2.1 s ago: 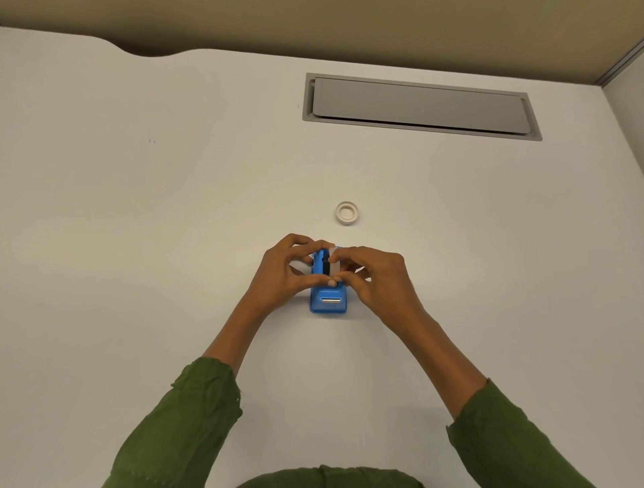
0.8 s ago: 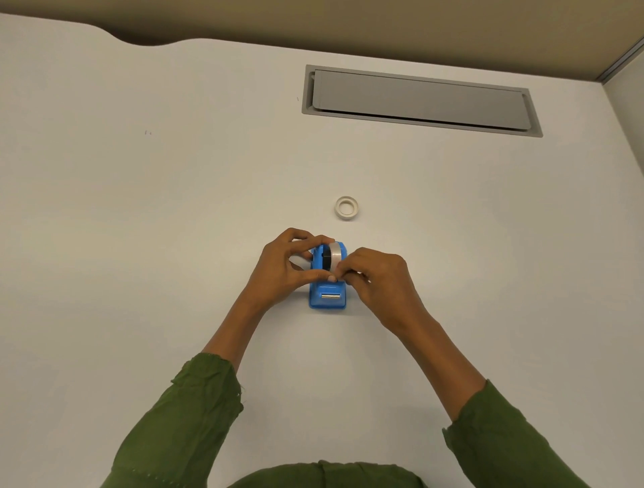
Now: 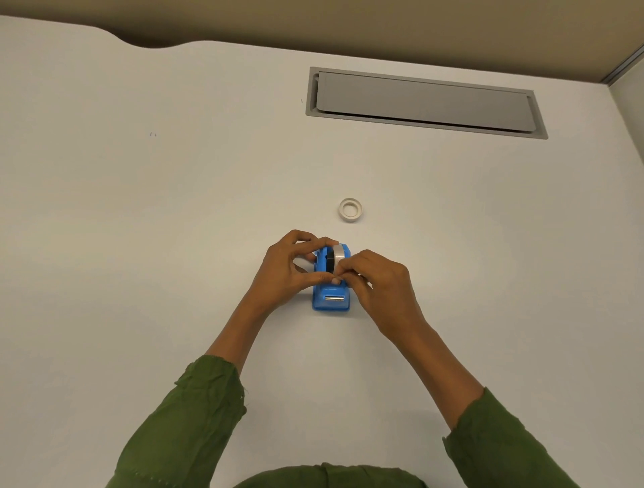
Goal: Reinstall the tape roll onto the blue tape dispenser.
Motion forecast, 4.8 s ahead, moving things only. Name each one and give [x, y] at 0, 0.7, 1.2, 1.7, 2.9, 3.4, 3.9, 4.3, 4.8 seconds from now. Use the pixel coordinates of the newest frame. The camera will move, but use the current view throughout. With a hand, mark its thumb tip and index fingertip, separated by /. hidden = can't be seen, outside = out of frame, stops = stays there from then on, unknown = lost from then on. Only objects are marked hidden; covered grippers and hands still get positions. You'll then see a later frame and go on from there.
right hand: [343, 273]/[339, 268] [344, 269]/[339, 259] [358, 257]/[350, 261] [335, 259]/[350, 247] [340, 271]/[340, 259] [342, 271]/[342, 266] [345, 268]/[342, 260] [347, 267]/[355, 254] [347, 268]/[344, 270]

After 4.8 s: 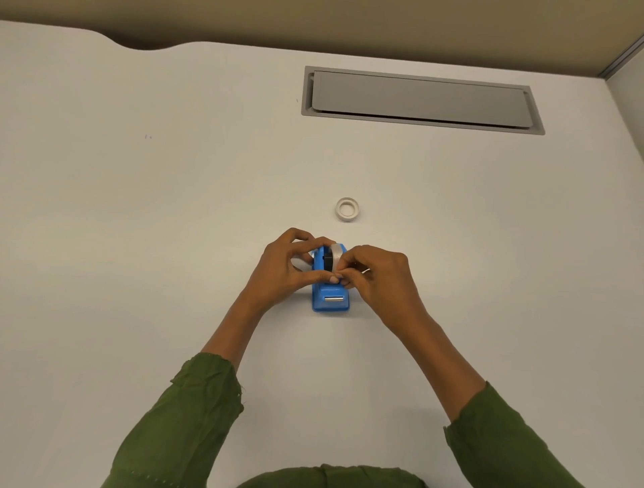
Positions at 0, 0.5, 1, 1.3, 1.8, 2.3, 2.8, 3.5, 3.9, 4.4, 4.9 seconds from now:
clear tape roll with black hub: [335, 258] [336, 259] [337, 260] [336, 259] [335, 259] [344, 237] [332, 243] [332, 250] [340, 252] [344, 257] [340, 261]
left hand: [335, 275]/[329, 243] [335, 275]/[329, 243] [336, 275]/[330, 243] [336, 275]/[329, 243] [337, 275]/[329, 237] [333, 276]/[317, 229] [319, 237]/[329, 220] [324, 239]/[332, 230] [336, 278]/[335, 229] [343, 273]/[338, 231] [336, 279]/[337, 242]
right hand: [344, 268]/[341, 270] [343, 264]/[340, 258] [351, 273]/[356, 261] [340, 263]/[339, 248] [332, 268]/[338, 224] [335, 255]/[346, 203] [326, 281]/[350, 221] [342, 263]/[340, 243] [350, 258]/[343, 235] [351, 264]/[351, 245] [347, 263]/[346, 247]

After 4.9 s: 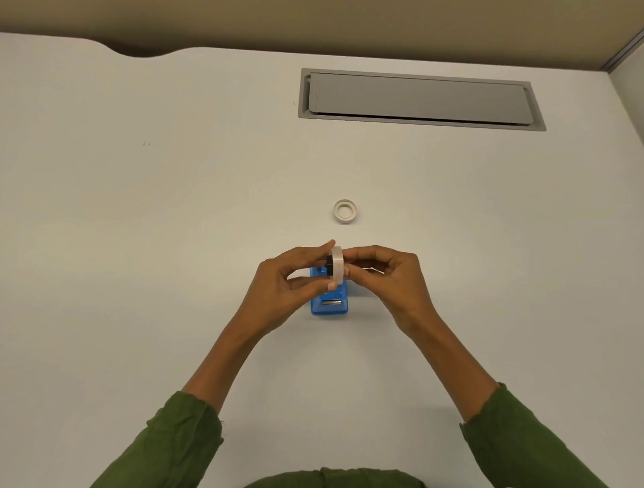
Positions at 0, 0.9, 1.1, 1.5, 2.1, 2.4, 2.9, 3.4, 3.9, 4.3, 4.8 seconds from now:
left hand: [333, 283]/[333, 246] [331, 278]/[326, 242] [329, 274]/[326, 241] [326, 274]/[323, 238] [331, 278]/[324, 233] [336, 273]/[328, 234] [330, 272]/[327, 240] [330, 273]/[328, 240] [326, 264]/[325, 230] [330, 272]/[328, 239] [331, 285]/[332, 242]
right hand: [344, 266]/[342, 250] [330, 280]/[338, 238] [323, 278]/[333, 236] [324, 278]/[334, 241] [333, 273]/[342, 232] [335, 260]/[338, 242] [335, 255]/[332, 248] [334, 256]/[332, 249] [333, 243]/[332, 241] [334, 251]/[332, 244] [335, 283]/[334, 274]

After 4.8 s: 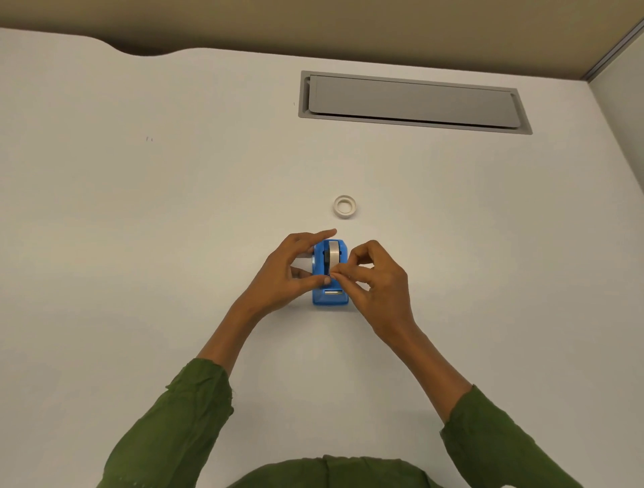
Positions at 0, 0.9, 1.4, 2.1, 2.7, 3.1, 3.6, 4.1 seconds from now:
left hand: [333, 275]/[335, 233] [343, 308]/[329, 238] [349, 307]/[334, 231] [346, 304]/[330, 232] [343, 302]/[325, 230] [345, 311]/[327, 231] [346, 308]/[324, 236] [340, 310]/[318, 237]
right hand: [337, 273]/[337, 264] [339, 276]/[338, 269] [341, 280]/[339, 280] [346, 294]/[341, 288] [342, 294]/[343, 295] [354, 305]/[354, 301] [359, 283]/[349, 249] [356, 290]/[353, 256]

